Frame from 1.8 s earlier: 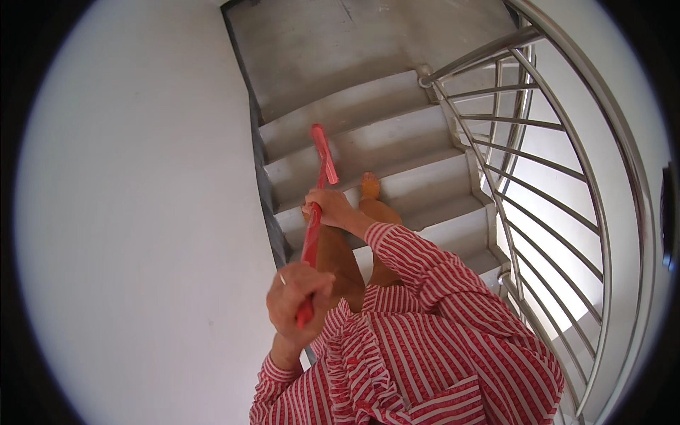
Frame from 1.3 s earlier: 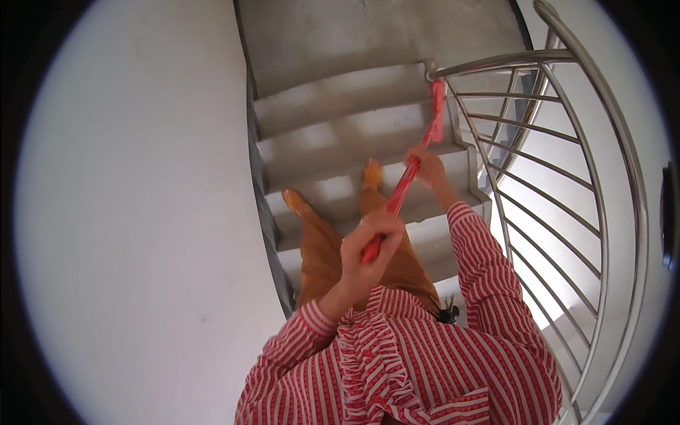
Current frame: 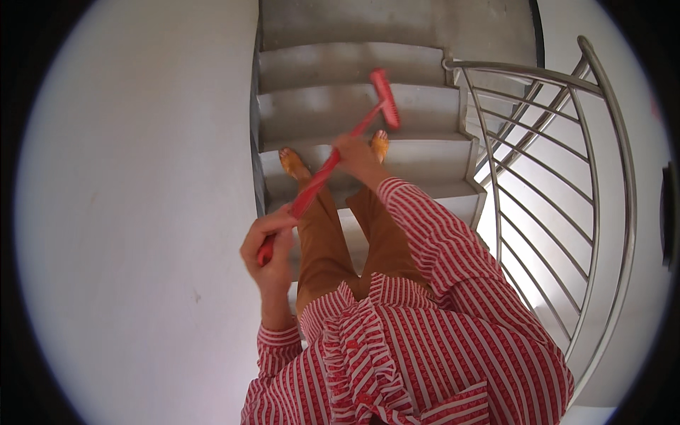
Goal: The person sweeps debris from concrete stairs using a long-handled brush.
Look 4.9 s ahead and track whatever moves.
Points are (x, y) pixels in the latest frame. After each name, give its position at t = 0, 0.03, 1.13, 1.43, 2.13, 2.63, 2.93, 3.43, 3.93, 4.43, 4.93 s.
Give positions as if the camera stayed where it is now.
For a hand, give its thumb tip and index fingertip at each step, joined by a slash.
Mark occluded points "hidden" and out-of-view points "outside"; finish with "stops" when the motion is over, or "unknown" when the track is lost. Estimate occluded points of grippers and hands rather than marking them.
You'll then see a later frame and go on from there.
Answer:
red long-handled brush: (331, 163) (324, 166) (252, 199) (251, 217) (277, 202) (298, 187) (301, 185) (317, 170) (320, 164) (312, 175) (362, 157)
left hand: (290, 234)/(293, 231) (282, 239)/(284, 237) (252, 301)/(256, 303) (296, 356)/(288, 358) (362, 331)/(370, 324) (393, 324)/(404, 319) (403, 343)/(414, 339) (425, 320)/(442, 318) (425, 313)/(444, 309) (423, 282)/(438, 276) (401, 273)/(418, 273)
right hand: (341, 159)/(345, 156) (333, 163)/(336, 160) (264, 185)/(270, 181) (257, 199)/(265, 194) (273, 177)/(282, 176) (296, 165)/(303, 163) (298, 158)/(306, 159) (310, 142)/(313, 137) (309, 136)/(314, 134) (304, 144)/(308, 144) (372, 138)/(375, 132)

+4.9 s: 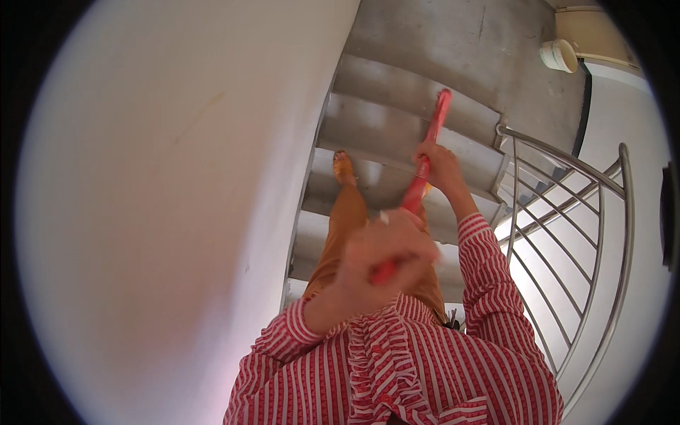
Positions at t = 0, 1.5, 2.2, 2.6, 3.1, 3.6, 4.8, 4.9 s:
red long-handled brush: (422, 176) (392, 169) (420, 127) (394, 173) (418, 93) (411, 122) (448, 116) (439, 119)
left hand: (434, 262)/(449, 261) (454, 311)/(467, 312) (459, 261)/(476, 261) (456, 248)/(477, 254) (462, 222)/(477, 192) (437, 187)/(442, 177) (433, 122)/(434, 118) (431, 126)/(432, 121)
right hand: (429, 168)/(433, 163) (386, 147)/(387, 147) (416, 102)/(417, 101) (383, 157)/(387, 156) (387, 86)/(399, 79) (392, 123)/(395, 122) (431, 123)/(439, 122) (426, 128)/(434, 126)

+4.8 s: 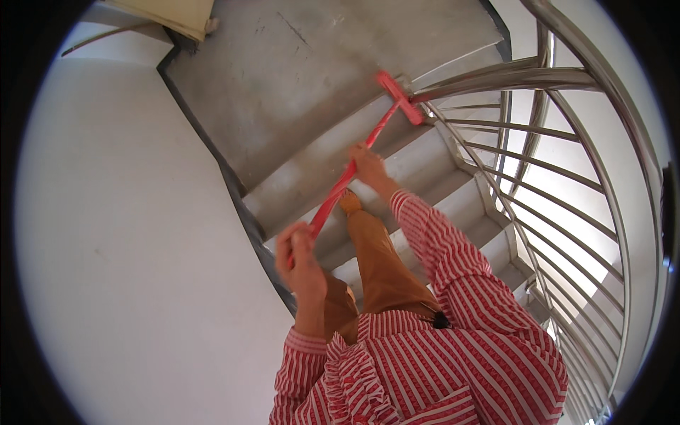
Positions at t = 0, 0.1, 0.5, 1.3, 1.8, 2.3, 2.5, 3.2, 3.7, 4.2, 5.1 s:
red long-handled brush: (347, 175) (347, 180) (274, 251) (267, 258) (273, 270) (257, 287) (256, 288) (260, 293) (266, 283) (265, 276) (268, 250)
left hand: (306, 237)/(307, 230) (312, 234)/(313, 226) (247, 331)/(249, 325) (233, 313)/(231, 304) (234, 347)/(238, 347) (242, 361)/(247, 366) (229, 360)/(235, 364) (271, 374)/(258, 365) (285, 372)/(274, 365) (290, 367)/(277, 361) (301, 331)/(293, 326)
right hand: (356, 173)/(362, 165) (359, 176)/(364, 168) (286, 246)/(292, 239) (291, 239)/(296, 233) (309, 250)/(308, 240) (281, 263)/(286, 257) (284, 258)/(289, 254) (282, 264)/(286, 259) (287, 250)/(291, 245) (284, 242)/(286, 237) (282, 216)/(282, 212)

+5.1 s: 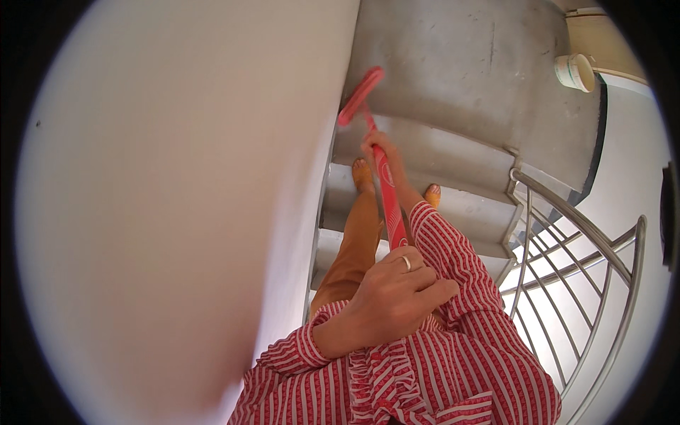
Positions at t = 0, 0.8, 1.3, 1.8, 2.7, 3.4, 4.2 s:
red long-handled brush: (386, 178) (361, 185) (415, 175) (410, 196) (394, 190) (445, 186) (357, 198)
left hand: (447, 297)/(465, 290) (414, 290)/(440, 277) (454, 306)/(476, 301) (453, 312)/(476, 307) (404, 295)/(410, 287) (429, 207)/(444, 202) (376, 325)/(411, 314)
right hand: (379, 152)/(384, 150) (360, 165)/(363, 162) (408, 150)/(411, 148) (401, 174)/(406, 168) (396, 180)/(400, 177) (446, 188)/(448, 182) (354, 190)/(360, 180)

